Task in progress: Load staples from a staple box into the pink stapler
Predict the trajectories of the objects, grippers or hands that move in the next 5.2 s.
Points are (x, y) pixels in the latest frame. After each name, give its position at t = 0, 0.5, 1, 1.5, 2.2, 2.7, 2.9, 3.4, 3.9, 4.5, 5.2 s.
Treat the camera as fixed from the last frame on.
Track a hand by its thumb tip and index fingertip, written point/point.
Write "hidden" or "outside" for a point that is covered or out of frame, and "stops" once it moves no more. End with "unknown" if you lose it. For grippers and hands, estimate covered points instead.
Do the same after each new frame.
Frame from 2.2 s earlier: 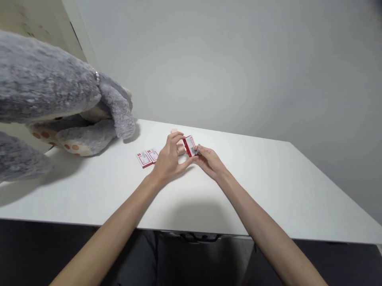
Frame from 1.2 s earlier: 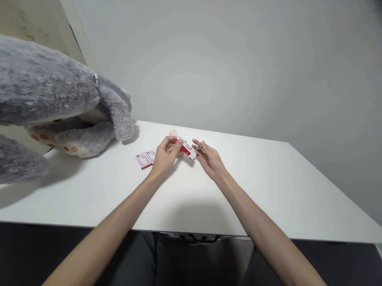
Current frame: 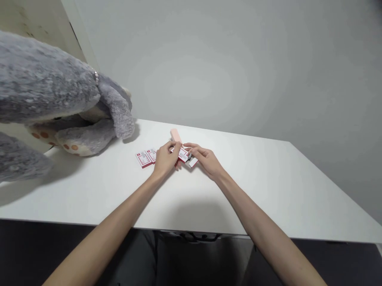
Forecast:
red and white staple box: (184, 156) (183, 154) (182, 154) (183, 154) (189, 147) (161, 138) (161, 143) (165, 149) (161, 149) stops
left hand: (182, 143)/(184, 148) (179, 142)/(181, 147) (176, 138)/(180, 145) (185, 143)/(188, 148) (194, 157)/(188, 141) (168, 145)/(156, 131) (167, 148)/(158, 134) (168, 148)/(168, 136) (190, 172)/(191, 179) stops
right hand: (192, 149)/(186, 154) (193, 149)/(187, 150) (187, 153)/(184, 152) (188, 153)/(185, 150) (193, 146)/(194, 145) (200, 141)/(200, 143) (201, 141)/(201, 143) (200, 140)/(200, 144) (187, 155)/(196, 164) stops

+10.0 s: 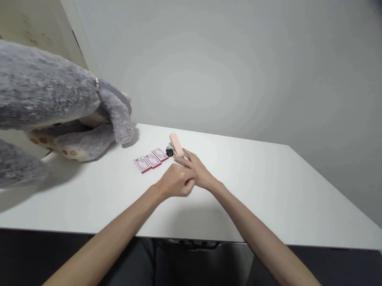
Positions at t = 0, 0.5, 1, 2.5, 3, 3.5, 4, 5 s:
pink stapler: (180, 147) (183, 148) (188, 149) (194, 156) (194, 157) (195, 157) (196, 154) (198, 161)
left hand: (188, 180)/(188, 187) (188, 177)/(188, 184) (183, 168)/(186, 175) (189, 161)/(185, 167) (188, 163)/(182, 168) (190, 163)/(188, 165) (194, 167)/(190, 164) (192, 167)/(189, 160)

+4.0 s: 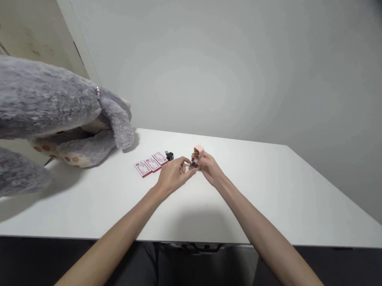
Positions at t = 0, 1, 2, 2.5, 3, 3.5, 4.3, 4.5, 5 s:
red and white staple box: (159, 159) (159, 159) (159, 159) (164, 153) (168, 146) (190, 153) (188, 152) (189, 153) (194, 148)
pink stapler: (196, 157) (198, 164) (198, 165) (194, 165) stops
left hand: (195, 169)/(190, 167) (192, 170)/(189, 163) (185, 159)/(181, 151) (168, 162)/(160, 147) (173, 152)/(166, 136) (195, 165)/(187, 145) (189, 158)/(181, 147) (190, 159)/(183, 148) (187, 157)/(185, 147)
right hand: (197, 164)/(195, 157) (213, 152)/(215, 148) unknown

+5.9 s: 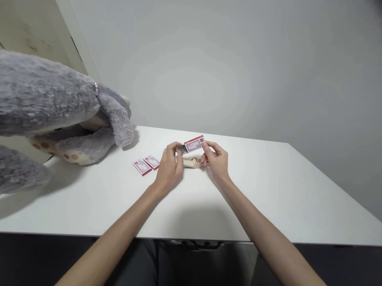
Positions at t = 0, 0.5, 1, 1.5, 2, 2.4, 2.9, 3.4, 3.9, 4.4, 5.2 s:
red and white staple box: (193, 145) (193, 144) (199, 142) (196, 144) (193, 145) (193, 145) (179, 142) (163, 154) (161, 153) stops
strip of staples: hidden (183, 150) (183, 148) hidden hidden hidden hidden hidden (166, 149) (181, 159) (215, 140)
left hand: (180, 154)/(182, 146) (184, 155)/(184, 149) (185, 155)/(184, 154) (167, 147)/(171, 144) (176, 145)/(175, 146) (185, 150)/(183, 155) (172, 141)/(173, 150) (155, 142)/(157, 145) (165, 136)/(171, 142) (180, 143)/(194, 151) (179, 152)/(177, 153)
right hand: (203, 143)/(201, 144) (202, 144)/(202, 145) (207, 141)/(207, 143) (206, 142)/(205, 145) (204, 143)/(202, 145) (202, 145)/(204, 140) (198, 148)/(201, 137) (196, 153)/(199, 145) (191, 159)/(188, 154) (184, 162)/(180, 154) (216, 142)/(216, 139)

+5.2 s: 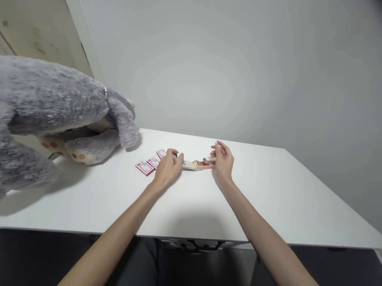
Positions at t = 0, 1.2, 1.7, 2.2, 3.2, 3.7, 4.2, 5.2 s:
strip of staples: (216, 144) (205, 156) (210, 150) (198, 158) (221, 146) (219, 148) (218, 151) (215, 150)
left hand: (182, 154)/(180, 155) (181, 159)/(182, 157) (182, 160)/(184, 163) (182, 159)/(183, 162) (183, 154)/(182, 161) (183, 153)/(182, 158) (183, 153)/(182, 159) (181, 153)/(178, 157)
right hand: (217, 145)/(217, 143) (206, 152)/(207, 148) (211, 148)/(210, 148) (199, 160)/(199, 157) (222, 147)/(221, 146) (219, 150)/(220, 147) stops

